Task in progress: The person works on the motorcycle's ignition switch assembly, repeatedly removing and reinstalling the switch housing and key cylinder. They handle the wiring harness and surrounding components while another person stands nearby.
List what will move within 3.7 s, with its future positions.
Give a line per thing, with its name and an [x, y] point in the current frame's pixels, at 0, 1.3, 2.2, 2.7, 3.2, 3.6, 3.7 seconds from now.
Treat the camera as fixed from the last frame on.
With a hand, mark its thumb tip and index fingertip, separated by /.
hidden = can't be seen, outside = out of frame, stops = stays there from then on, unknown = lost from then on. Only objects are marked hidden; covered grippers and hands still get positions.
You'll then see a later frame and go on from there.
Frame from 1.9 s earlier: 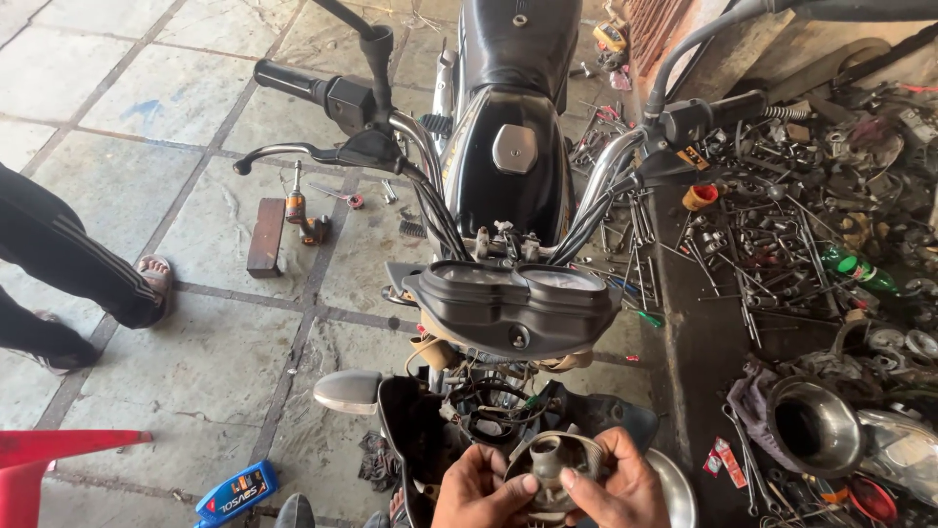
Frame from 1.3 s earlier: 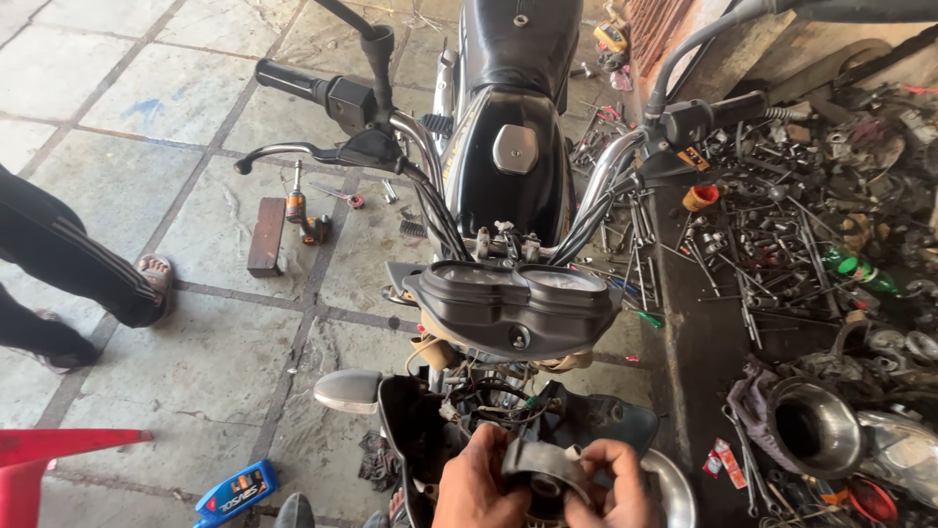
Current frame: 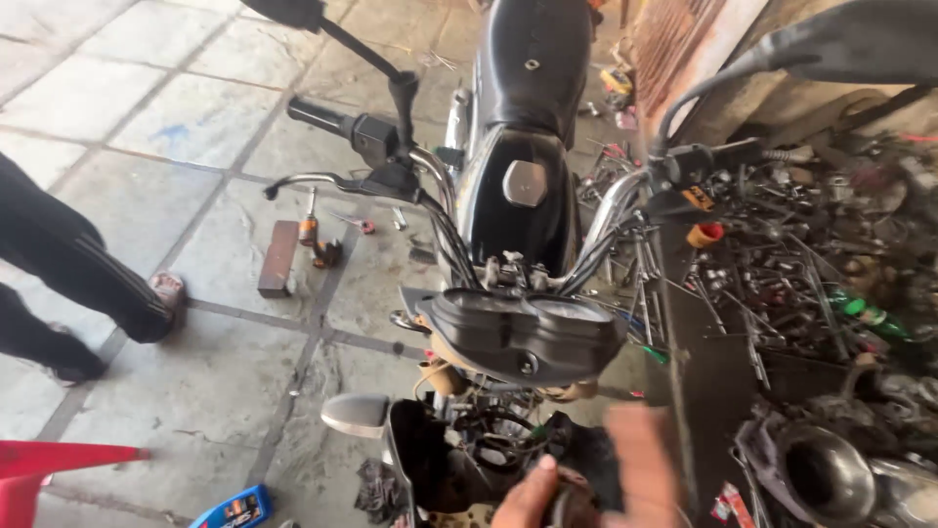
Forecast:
left hand: [533, 442]/[560, 440] [506, 497]/[486, 441] [493, 469]/[482, 437] [529, 414]/[526, 413] [544, 433]/[548, 447] stops
right hand: [585, 480]/[585, 425] [604, 512]/[598, 444] [540, 442]/[536, 420] [535, 431]/[535, 441] [548, 467]/[532, 472] [542, 464]/[534, 450] [540, 471]/[532, 445]

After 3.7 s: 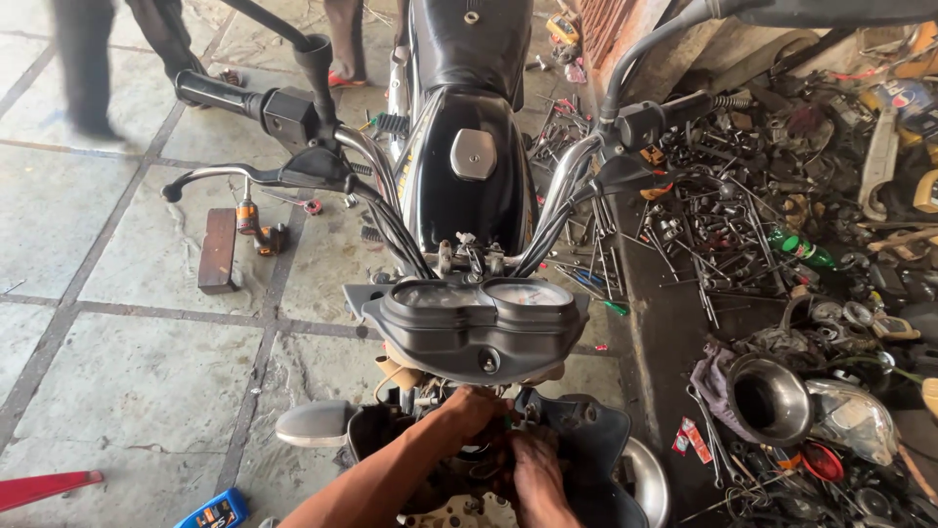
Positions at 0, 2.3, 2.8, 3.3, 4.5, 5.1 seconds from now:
left hand: [510, 401]/[514, 415] [457, 416]/[468, 380] [485, 375]/[468, 328] [483, 375]/[489, 381] [480, 461]/[486, 424] [478, 465]/[488, 435]

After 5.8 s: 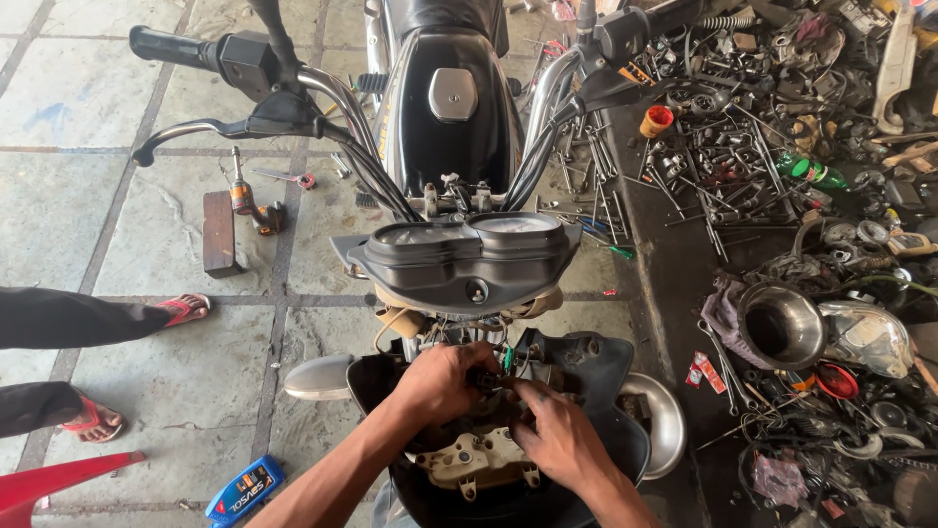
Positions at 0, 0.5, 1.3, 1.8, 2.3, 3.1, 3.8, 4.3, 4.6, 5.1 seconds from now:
small black cylindrical socket with wires: [481, 378] [481, 379] [470, 350] [463, 333] [454, 330] [454, 333] [460, 340] [471, 350] [476, 352] [478, 345]
right hand: [514, 426]/[513, 384] [514, 426]/[512, 383] [513, 425]/[510, 379] [512, 422]/[512, 386] [529, 441]/[511, 384] [530, 441]/[515, 393] [533, 442]/[520, 403] [539, 444]/[534, 425] stops

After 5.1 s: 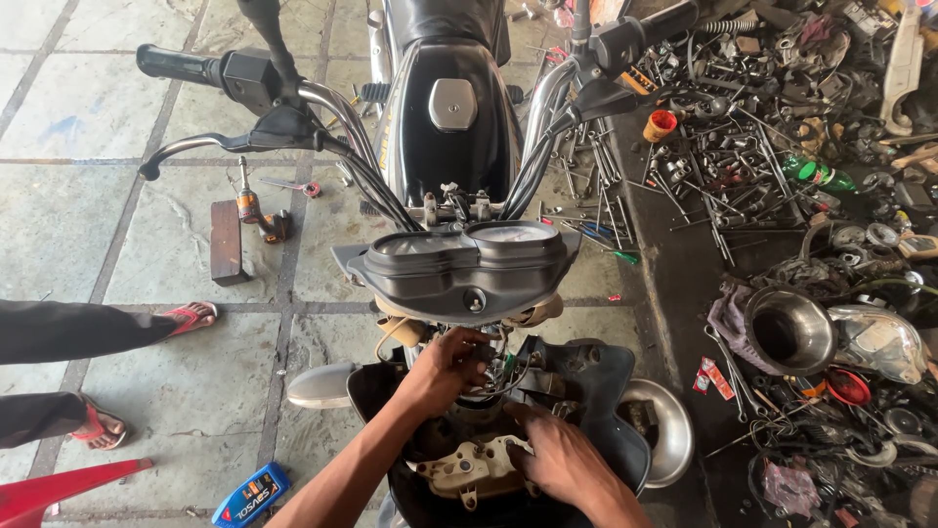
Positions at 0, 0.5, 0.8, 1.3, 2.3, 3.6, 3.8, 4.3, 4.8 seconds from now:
left hand: [481, 369]/[488, 342] [482, 351]/[480, 328] [477, 339]/[475, 342] stops
right hand: [536, 454]/[536, 437] [486, 370]/[500, 337] [494, 363]/[495, 356] [497, 371]/[492, 362] stops

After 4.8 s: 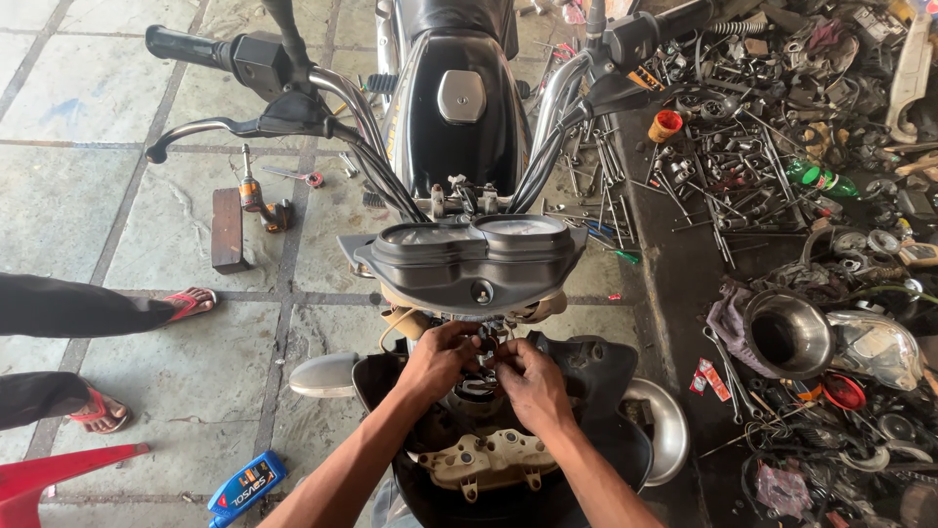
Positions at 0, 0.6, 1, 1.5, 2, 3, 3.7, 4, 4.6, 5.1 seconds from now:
left hand: [479, 339]/[479, 327] [478, 339]/[478, 328] [479, 340]/[478, 329] [478, 340]/[479, 330] [477, 340]/[478, 330] [479, 339]/[478, 329] [479, 338]/[477, 328] [489, 363]/[490, 342] [484, 371]/[495, 335] [484, 370]/[493, 341]

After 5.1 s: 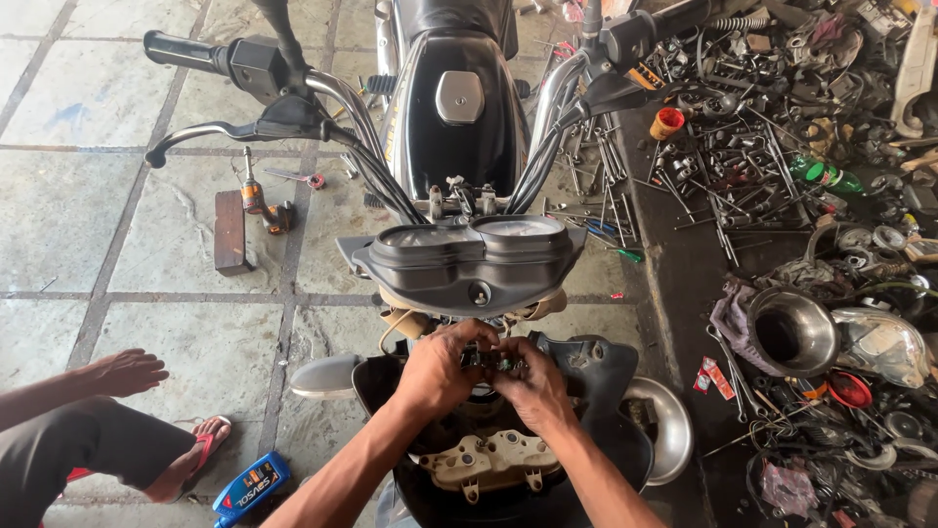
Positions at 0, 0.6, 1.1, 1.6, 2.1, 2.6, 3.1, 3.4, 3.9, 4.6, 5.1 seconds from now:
small black cylindrical socket with wires: [481, 358] [479, 360] [478, 360] [478, 363] [486, 353] [473, 336] [468, 334] [471, 342] [471, 348] [470, 356] [459, 366]
left hand: [484, 370]/[492, 341] [478, 376]/[487, 339] [479, 377]/[488, 345] [482, 371]/[489, 341] [486, 367]/[491, 335] [474, 352]/[479, 326] [470, 346]/[475, 321] [475, 353]/[476, 329] [477, 345]/[475, 320] [473, 369]/[487, 340] [461, 381]/[478, 361]
right hand: [491, 378]/[496, 356] [500, 379]/[495, 354] [497, 378]/[493, 352] [501, 371]/[515, 360] [504, 376]/[512, 365] [483, 378]/[484, 356] [472, 384]/[476, 356] [487, 391]/[492, 364] [486, 406]/[488, 377] [493, 433]/[491, 393] [492, 437]/[487, 399]

